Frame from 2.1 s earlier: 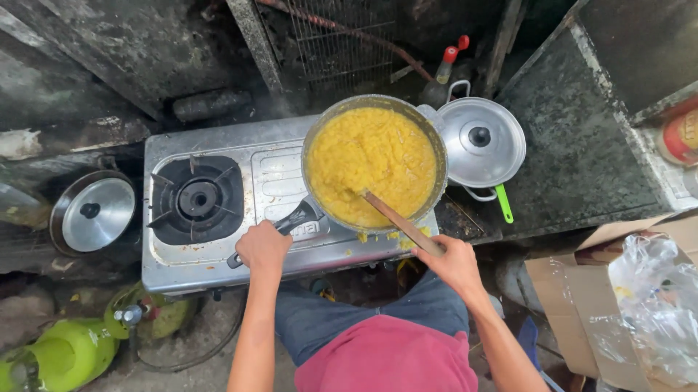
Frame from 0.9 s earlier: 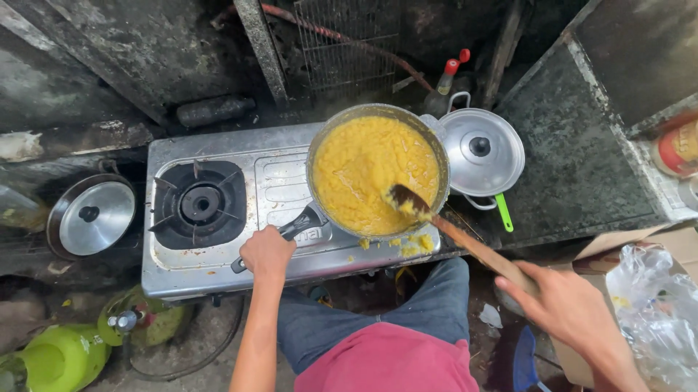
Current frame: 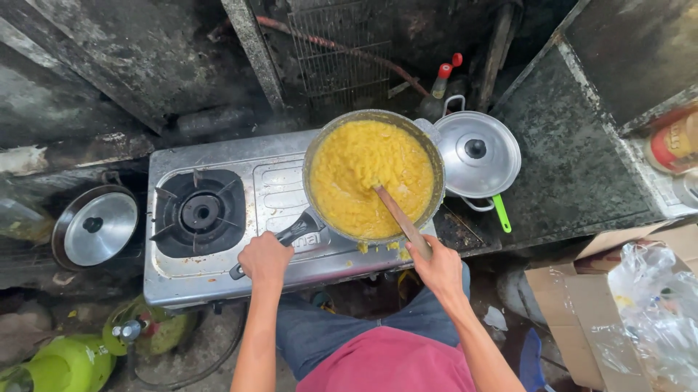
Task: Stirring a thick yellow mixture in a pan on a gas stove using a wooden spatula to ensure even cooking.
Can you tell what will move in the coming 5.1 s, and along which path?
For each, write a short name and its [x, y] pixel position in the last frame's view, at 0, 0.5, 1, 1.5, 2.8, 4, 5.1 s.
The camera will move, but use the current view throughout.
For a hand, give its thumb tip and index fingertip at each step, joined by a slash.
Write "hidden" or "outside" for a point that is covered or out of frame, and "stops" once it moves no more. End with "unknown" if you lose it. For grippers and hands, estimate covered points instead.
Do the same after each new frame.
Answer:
wooden spatula: [399, 217] [399, 215] [443, 221] [418, 221] [421, 212] [446, 233] [403, 205]
right hand: [408, 246]/[421, 241] [427, 267]/[425, 278] [484, 266]/[500, 255] [457, 248]/[461, 239] [460, 261]/[456, 233] [478, 264]/[497, 224] [419, 230]/[430, 196]

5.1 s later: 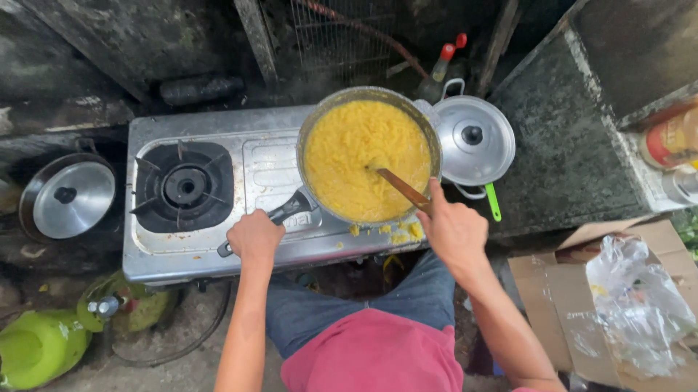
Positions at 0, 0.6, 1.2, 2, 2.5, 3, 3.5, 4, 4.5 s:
wooden spatula: [404, 188] [424, 223] [425, 202] [427, 209] [382, 189] [426, 183] [422, 206] [394, 186] [442, 190]
right hand: [419, 215]/[432, 180] [451, 257]/[462, 208] [457, 231]/[471, 198] [459, 243]/[469, 212] [391, 216]/[411, 215] [444, 197]/[476, 192] [446, 228]/[467, 218] [408, 207]/[425, 192] [491, 219]/[526, 222]

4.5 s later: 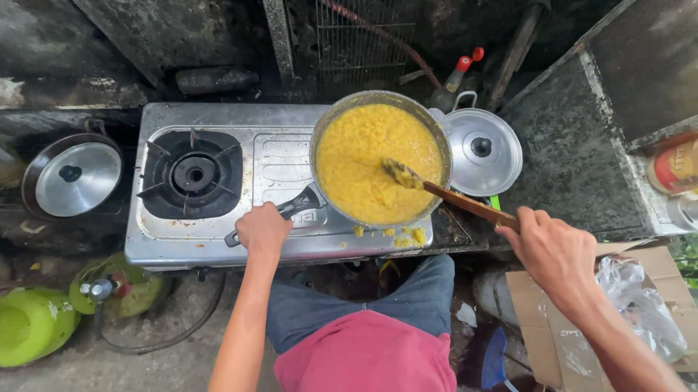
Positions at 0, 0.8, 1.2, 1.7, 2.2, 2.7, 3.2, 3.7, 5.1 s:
wooden spatula: [452, 197] [430, 208] [410, 208] [408, 204] [398, 202] [465, 201] [449, 169] [446, 185] [472, 179]
right hand: [498, 229]/[532, 234] [460, 241]/[481, 233] [434, 239]/[449, 232] [427, 246]/[447, 243] [424, 255]/[423, 261] [505, 240]/[539, 236] [467, 191]/[495, 172] [473, 214]/[497, 207] [513, 212]/[547, 201]

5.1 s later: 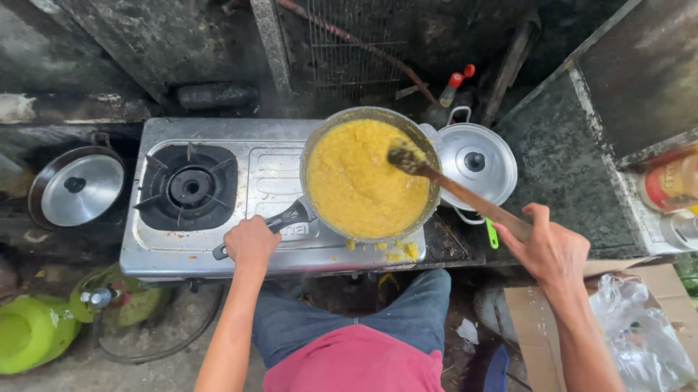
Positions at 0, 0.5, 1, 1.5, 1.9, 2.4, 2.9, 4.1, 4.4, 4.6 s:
wooden spatula: [458, 192] [430, 184] [444, 196] [465, 201] [414, 228] [390, 218] [462, 209] [404, 210] [467, 222] [441, 224]
right hand: [499, 224]/[532, 214] [448, 202]/[472, 187] [487, 223]/[511, 211] [497, 222]/[522, 189] [433, 253]/[453, 232] [421, 273]/[431, 276] [563, 216]/[564, 231] [422, 266]/[438, 280] [541, 262]/[558, 274] [500, 247]/[498, 256]

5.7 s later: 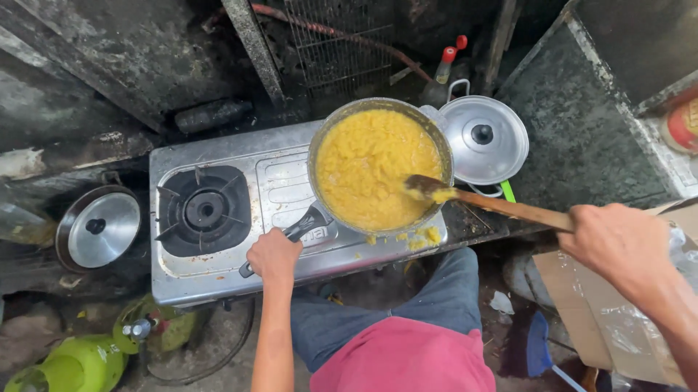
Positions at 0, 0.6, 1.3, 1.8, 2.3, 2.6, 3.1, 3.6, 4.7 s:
wooden spatula: [491, 204] [437, 195] [466, 168] [449, 199] [475, 159] [424, 168] [495, 179] [424, 170] [458, 188]
right hand: [574, 234]/[592, 244] [467, 214]/[482, 214] [532, 186]/[525, 194] [484, 197]/[504, 214] [548, 176]/[542, 184] [475, 166]/[476, 172] [563, 191]/[583, 188] [470, 167]/[479, 171] [524, 199]/[531, 198]

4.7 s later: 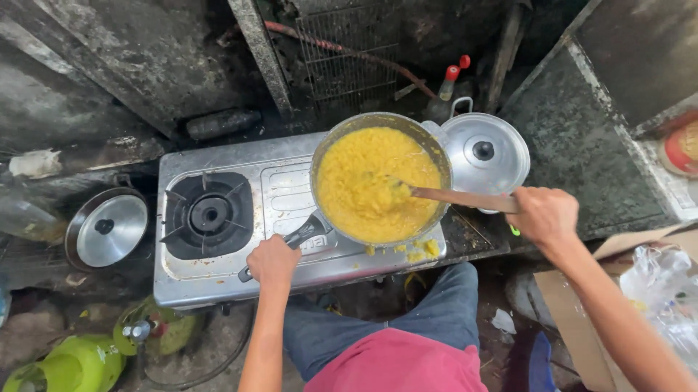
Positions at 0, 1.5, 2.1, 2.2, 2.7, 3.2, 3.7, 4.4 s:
wooden spatula: [456, 197] [432, 162] [479, 186] [484, 187] [421, 169] [497, 193] [423, 178] [476, 201]
right hand: [521, 209]/[527, 208] [450, 172]/[481, 165] [524, 209]/[580, 227] [522, 210]/[579, 233] [439, 179]/[477, 180] [543, 220]/[595, 232] [444, 189]/[476, 187] [553, 189]/[560, 208]

